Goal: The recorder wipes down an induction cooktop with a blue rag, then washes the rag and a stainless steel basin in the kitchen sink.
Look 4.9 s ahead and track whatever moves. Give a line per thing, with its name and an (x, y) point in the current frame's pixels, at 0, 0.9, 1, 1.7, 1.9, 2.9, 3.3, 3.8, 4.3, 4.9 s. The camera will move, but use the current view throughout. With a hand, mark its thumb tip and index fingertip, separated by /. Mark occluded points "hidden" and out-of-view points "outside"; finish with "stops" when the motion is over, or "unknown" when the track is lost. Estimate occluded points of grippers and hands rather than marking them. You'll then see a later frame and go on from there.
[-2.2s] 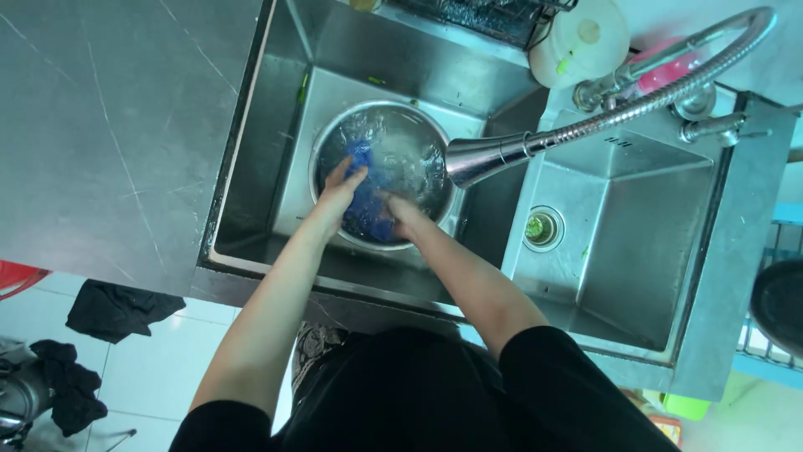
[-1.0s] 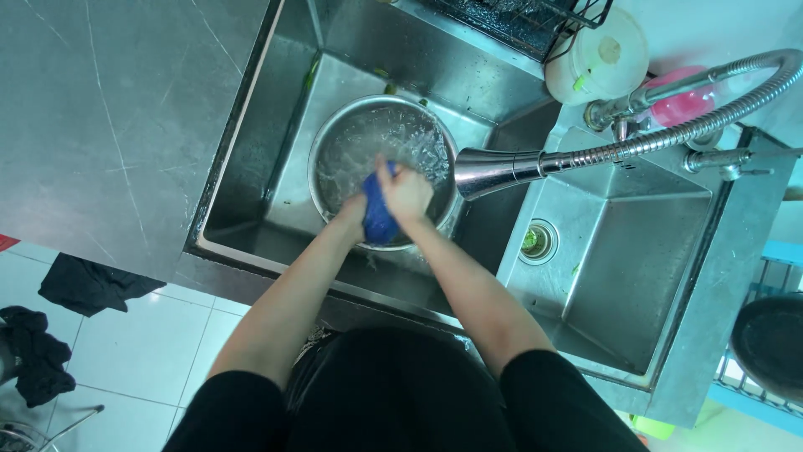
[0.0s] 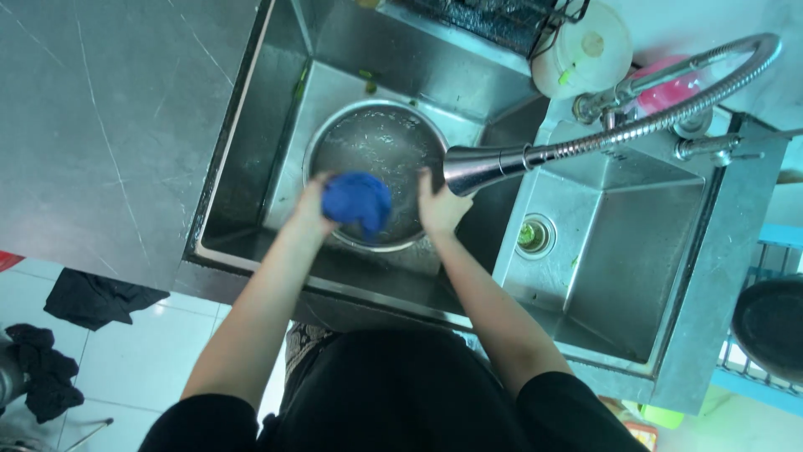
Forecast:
blue rag: (356, 202) (321, 229) (321, 230) (410, 270) (418, 273) (543, 271) (521, 265) (334, 167) (315, 182) (366, 181)
stainless steel basin: (378, 176) (397, 214) (402, 217) (487, 262) (488, 266) (523, 290) (528, 303) (520, 231) (389, 194) (408, 216)
left hand: (333, 173)/(347, 177) (323, 202)/(324, 202) (325, 197)/(329, 195) (406, 218)/(411, 222) (414, 220)/(417, 227) (536, 211)/(552, 226) (516, 195)/(524, 212) (265, 112)/(339, 118) (260, 137)/(316, 127) (381, 205)/(381, 205)
right hand: (420, 170)/(441, 156) (478, 203)/(466, 200) (490, 212)/(473, 213) (582, 291)/(571, 280) (577, 295)/(566, 289) (551, 293)/(545, 274) (566, 301)/(557, 281) (538, 293)/(537, 301) (449, 232)/(470, 217) (650, 184)/(656, 182)

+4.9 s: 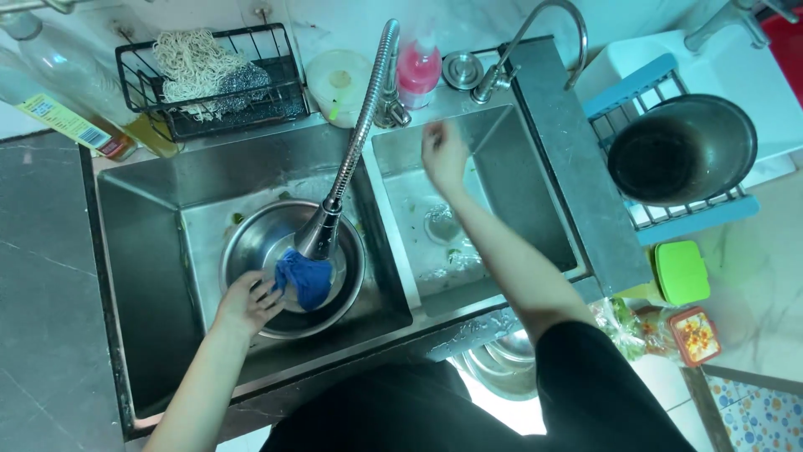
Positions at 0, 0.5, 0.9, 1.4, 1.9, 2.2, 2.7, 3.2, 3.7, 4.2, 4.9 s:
blue rag: (305, 276) (305, 276) (305, 276) (305, 276) (305, 276) (305, 276) (305, 276) (305, 276) (305, 276) (252, 275) (304, 282)
stainless steel basin: (294, 269) (281, 244) (212, 255) (212, 255) (212, 255) (212, 255) (212, 255) (197, 247) (240, 256) (250, 273) (265, 273)
pink soap pump bottle: (418, 72) (430, 84) (381, 254) (278, 323) (292, 323) (291, 323) (291, 320) (297, 306) (417, 84) (374, 68) (374, 68)
left hand: (259, 273)/(267, 274) (272, 269)/(284, 263) (345, 294)/(319, 257) (305, 323)/(292, 277) (313, 314)/(309, 274) (309, 316)/(310, 283) (311, 311)/(308, 281) (271, 279)/(266, 272) (277, 323)/(286, 299) (218, 319)/(170, 311) (237, 324)/(225, 319)
right hand: (428, 131)/(430, 127) (447, 67)/(455, 63) (407, 205)/(423, 216) (264, 302)/(255, 249) (285, 288)/(289, 245) (286, 285)/(293, 253) (290, 279)/(295, 249) (345, 270)/(349, 248) (459, 42)/(461, 32) (267, 276)/(261, 248) (311, 300)/(298, 279)

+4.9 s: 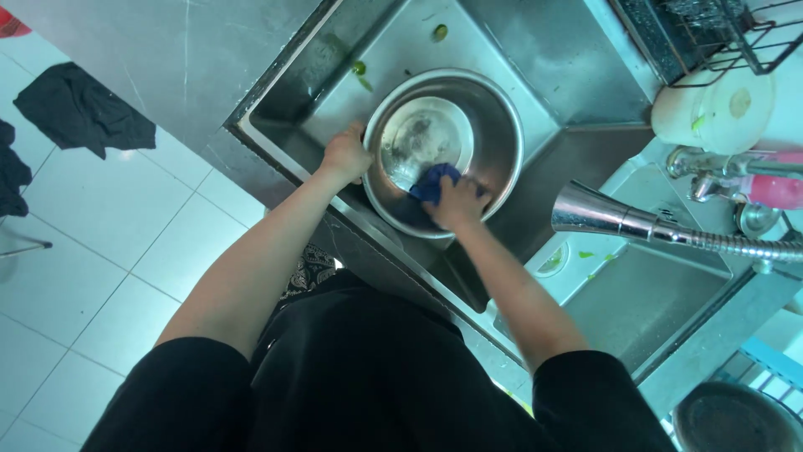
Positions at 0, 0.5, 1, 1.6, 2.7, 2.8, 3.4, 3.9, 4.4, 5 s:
blue rag: (438, 183) (424, 139) (420, 174) (463, 172) (427, 166) (430, 159) (430, 142) (459, 144) (437, 136) (409, 169)
stainless steel basin: (442, 153) (448, 160) (457, 166) (437, 110) stops
chrome faucet handle: (703, 188) (703, 188) (703, 188) (710, 179) (735, 180) (735, 180) (735, 180) (718, 184) stops
left hand: (373, 154)/(367, 134) (376, 155)/(376, 132) (383, 160)/(381, 135) (453, 141)/(451, 126) (412, 121)/(426, 144) (425, 128)/(439, 140) (403, 124)/(428, 127) (431, 113)/(455, 124) (432, 81)/(442, 85) (409, 137)/(423, 148)
right hand: (431, 207)/(442, 179) (453, 137)/(484, 121) (431, 163)/(427, 174) (709, 183)/(728, 177) (409, 170)/(424, 165) (394, 176)/(415, 178) (460, 118)/(459, 126) (693, 193)/(694, 189) (422, 133)/(435, 137) (424, 130)/(424, 134)

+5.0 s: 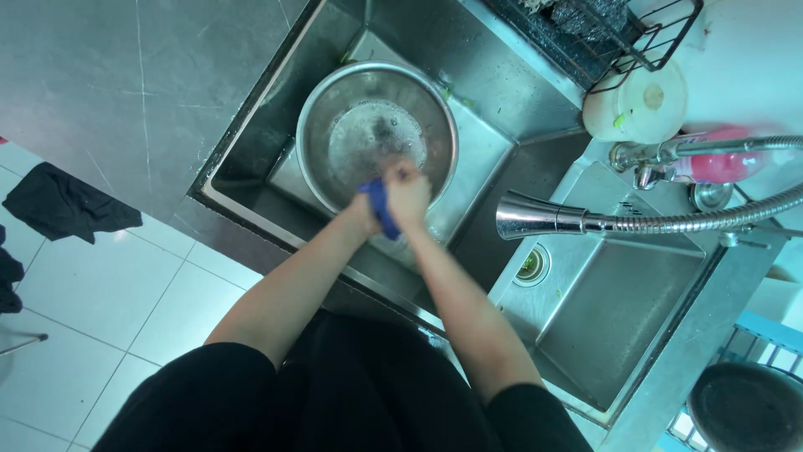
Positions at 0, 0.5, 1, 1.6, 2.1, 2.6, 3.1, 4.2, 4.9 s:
blue rag: (380, 206) (390, 177) (393, 147) (405, 168) (402, 177) (412, 164) (452, 187) (428, 172) (409, 159)
left hand: (382, 176)/(396, 183) (384, 171)/(402, 171) (382, 116)/(410, 134) (387, 147)/(386, 142) (394, 147)/(414, 154) (393, 135)/(421, 143) (461, 179)/(452, 166) (453, 125)/(452, 112) (394, 86)/(384, 81)
right hand: (390, 168)/(391, 171) (387, 169)/(399, 164) (388, 162)/(389, 131) (419, 144)/(416, 136) (409, 137)/(413, 148) (632, 177)/(650, 170) (482, 181)/(458, 175) (455, 181)/(456, 166) (476, 204)/(488, 197)

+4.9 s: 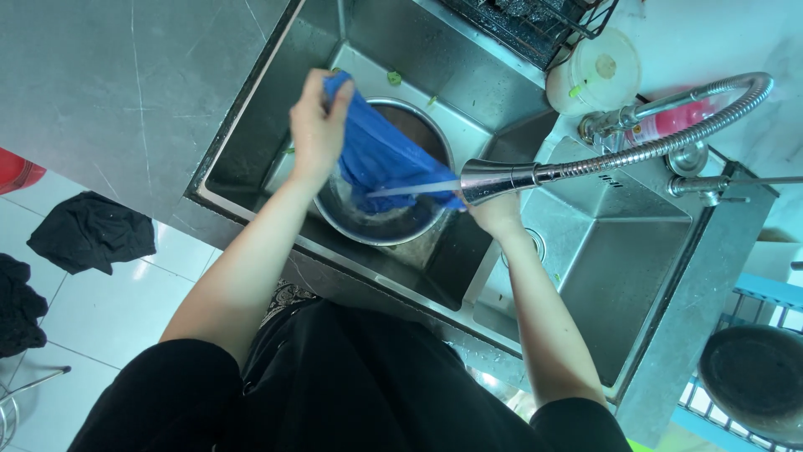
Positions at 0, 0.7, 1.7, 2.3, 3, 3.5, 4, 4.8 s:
blue rag: (383, 157) (403, 158) (396, 177) (400, 187) (398, 197) (397, 179) (413, 188) (405, 178)
left hand: (352, 87)/(344, 85) (405, 207)/(412, 181) (394, 160)/(378, 147) (398, 165)/(417, 169) (400, 174)/(418, 186) (387, 155)/(417, 171) (413, 171)/(420, 180) (415, 144)/(411, 145)
right hand: (456, 193)/(468, 186) (431, 133)/(416, 130) (416, 176)/(408, 136) (409, 164)/(420, 161) (414, 160)/(427, 156) (363, 210)/(364, 195) (388, 191)/(387, 181) (443, 182)/(427, 195)

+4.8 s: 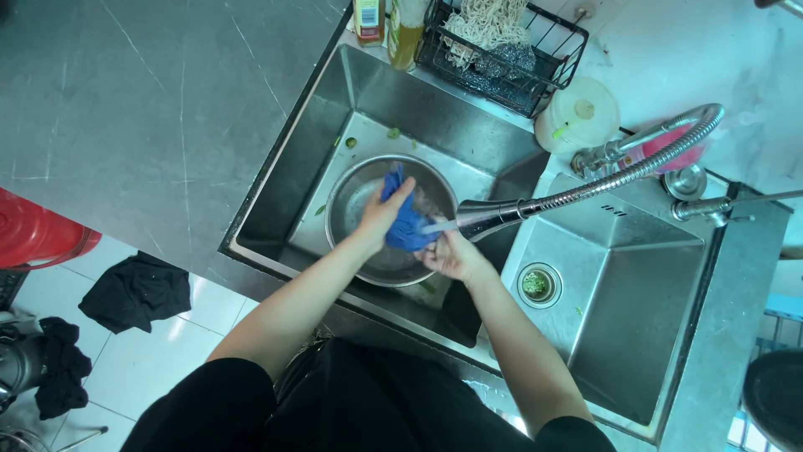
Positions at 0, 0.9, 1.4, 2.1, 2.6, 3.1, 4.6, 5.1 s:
blue rag: (404, 216) (383, 233) (398, 202) (380, 199) (424, 232) (404, 214) (397, 232) (402, 219)
left hand: (409, 185)/(407, 186) (399, 195)/(412, 206) (358, 158)/(353, 168) (368, 125)/(355, 117) (404, 224)/(406, 205) (404, 180)/(406, 168) (406, 204)/(421, 210) (394, 198)/(404, 200)
right hand: (440, 217)/(426, 230) (385, 220)/(394, 220) (435, 216)/(436, 199) (426, 234)/(428, 223) (436, 216)/(426, 203) (443, 229)/(444, 214) (397, 203)/(403, 206) (415, 187)/(424, 192)

